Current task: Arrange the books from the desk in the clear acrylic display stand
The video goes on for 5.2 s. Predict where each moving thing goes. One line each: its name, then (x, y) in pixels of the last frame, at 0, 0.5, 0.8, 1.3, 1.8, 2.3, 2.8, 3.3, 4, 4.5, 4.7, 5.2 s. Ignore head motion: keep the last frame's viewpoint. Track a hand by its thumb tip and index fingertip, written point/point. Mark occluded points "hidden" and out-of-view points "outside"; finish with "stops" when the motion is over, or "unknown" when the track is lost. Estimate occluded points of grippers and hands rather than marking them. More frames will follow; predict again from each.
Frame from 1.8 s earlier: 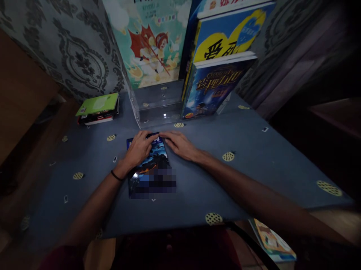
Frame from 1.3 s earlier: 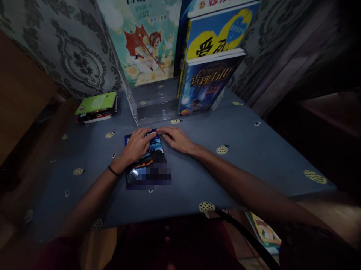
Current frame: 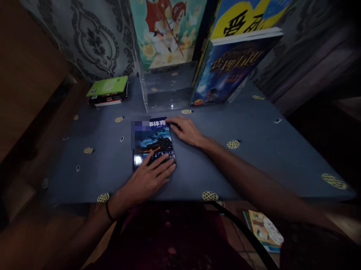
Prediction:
dark blue book with white title: (153, 143) (153, 143) (153, 143) (153, 143) (153, 143) (153, 143) (153, 143) (153, 143) (166, 132) (164, 151) (164, 151) (161, 152)
left hand: (167, 177)/(176, 167) (134, 182)/(143, 168) (131, 182)/(137, 168) (129, 181)/(135, 167) (130, 181)/(136, 168) (130, 182)/(136, 170) (126, 181)/(134, 172) (138, 163)/(137, 149) (127, 161)/(147, 147) (136, 179)/(147, 173) (137, 178)/(149, 169) (133, 156)/(136, 147)
right hand: (171, 125)/(163, 122) (171, 126)/(163, 122) (156, 132)/(150, 129) (138, 135)/(136, 126) (164, 137)/(158, 126) (168, 187)/(158, 165) (129, 205)/(129, 172) (167, 188)/(169, 164) (177, 210)/(162, 190) (118, 181)/(120, 155) (122, 166)/(126, 148) (133, 136)/(127, 133)

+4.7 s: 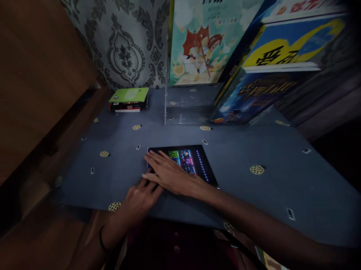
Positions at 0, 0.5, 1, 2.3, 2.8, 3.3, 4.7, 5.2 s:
dark blue book with white title: (180, 166) (178, 167) (179, 167) (176, 168) (174, 169) (173, 170) (178, 166) (176, 168)
left hand: (151, 191)/(163, 183) (149, 167)/(152, 158) (148, 160)/(149, 151) (149, 159)/(149, 150) (174, 151)/(185, 149) (189, 145)/(203, 145) (132, 186)/(149, 184) (142, 188)/(154, 191)
right hand: (139, 176)/(142, 157) (154, 147)/(146, 143) (154, 148)/(147, 143) (182, 164)/(178, 152) (186, 164)/(183, 153) (188, 163)/(186, 155) (185, 166)/(182, 152) (191, 160)/(184, 150)

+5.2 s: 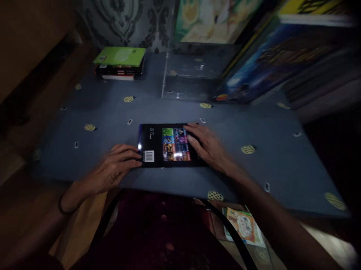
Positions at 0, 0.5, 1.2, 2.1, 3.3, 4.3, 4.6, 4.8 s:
dark blue book with white title: (170, 144) (174, 143) (175, 145) (171, 138) (170, 116) (171, 118) (189, 121) (191, 127)
left hand: (133, 162)/(146, 165) (199, 140)/(204, 134) (183, 164)/(188, 149) (172, 147)/(182, 144) (122, 96)/(138, 104) (150, 120)/(146, 102) (169, 119)/(166, 101) (175, 119)/(175, 105)
right hand: (188, 135)/(181, 126) (208, 114)/(192, 113) (173, 132)/(165, 132) (173, 118)/(164, 129) (187, 122)/(177, 124) (194, 125)/(181, 122) (208, 126)/(195, 125) (210, 130)/(198, 131)

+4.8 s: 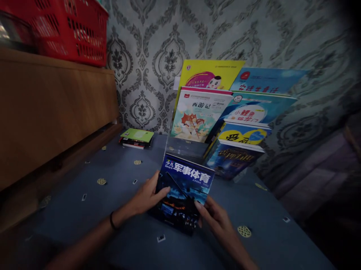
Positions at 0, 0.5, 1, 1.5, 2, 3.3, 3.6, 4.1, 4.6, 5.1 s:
dark blue book with white title: (182, 196) (189, 154) (200, 117) (191, 127) (188, 135) (189, 133) (189, 133) (189, 133) (189, 132) (193, 139)
left hand: (170, 188)/(171, 177) (174, 155)/(176, 143) (181, 120)/(179, 114) (177, 128)/(174, 128) (173, 131)/(174, 127) (173, 131)/(174, 122) (173, 131)/(174, 122) (173, 131)/(175, 122) (171, 131)/(173, 123) (164, 125)/(167, 118)
right hand: (194, 201)/(188, 201) (203, 161)/(201, 164) (211, 126)/(208, 123) (203, 132)/(201, 131) (200, 138)/(201, 132) (198, 134)/(210, 122) (198, 134)/(210, 121) (195, 134)/(206, 125) (189, 136)/(193, 127) (186, 137)/(188, 127)

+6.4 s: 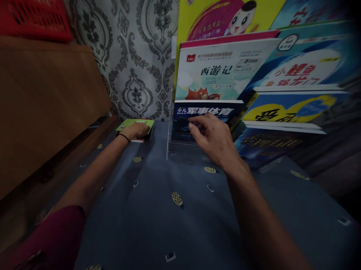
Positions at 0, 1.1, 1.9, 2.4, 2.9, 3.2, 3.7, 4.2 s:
light green book: (135, 126) (137, 180) (156, 205) (157, 204) (156, 204) (156, 204) (156, 210) (153, 214)
right hand: (190, 124)/(186, 122) (157, 176)/(147, 172) (166, 194)/(157, 184) (178, 192)/(173, 178) (182, 188)/(175, 177) (186, 186)/(176, 178) (183, 188)/(173, 179) (180, 199)/(173, 204)

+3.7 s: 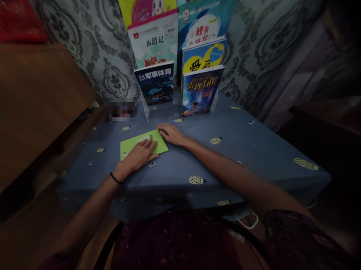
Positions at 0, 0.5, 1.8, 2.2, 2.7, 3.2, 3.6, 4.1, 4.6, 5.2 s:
light green book: (144, 147) (140, 143) (148, 152) (147, 152) (150, 151) (148, 152) (145, 152) (147, 153) (145, 131) (155, 150)
left hand: (158, 155)/(157, 143) (148, 147)/(155, 142) (137, 161)/(137, 148) (127, 175)/(130, 157) (138, 170)/(140, 157) (142, 167)/(145, 153) (147, 169)/(147, 155) (148, 168)/(148, 154) (127, 139)/(132, 146) (133, 148)/(134, 157)
right hand: (160, 132)/(154, 130) (153, 129)/(154, 140) (159, 143)/(153, 142) stops

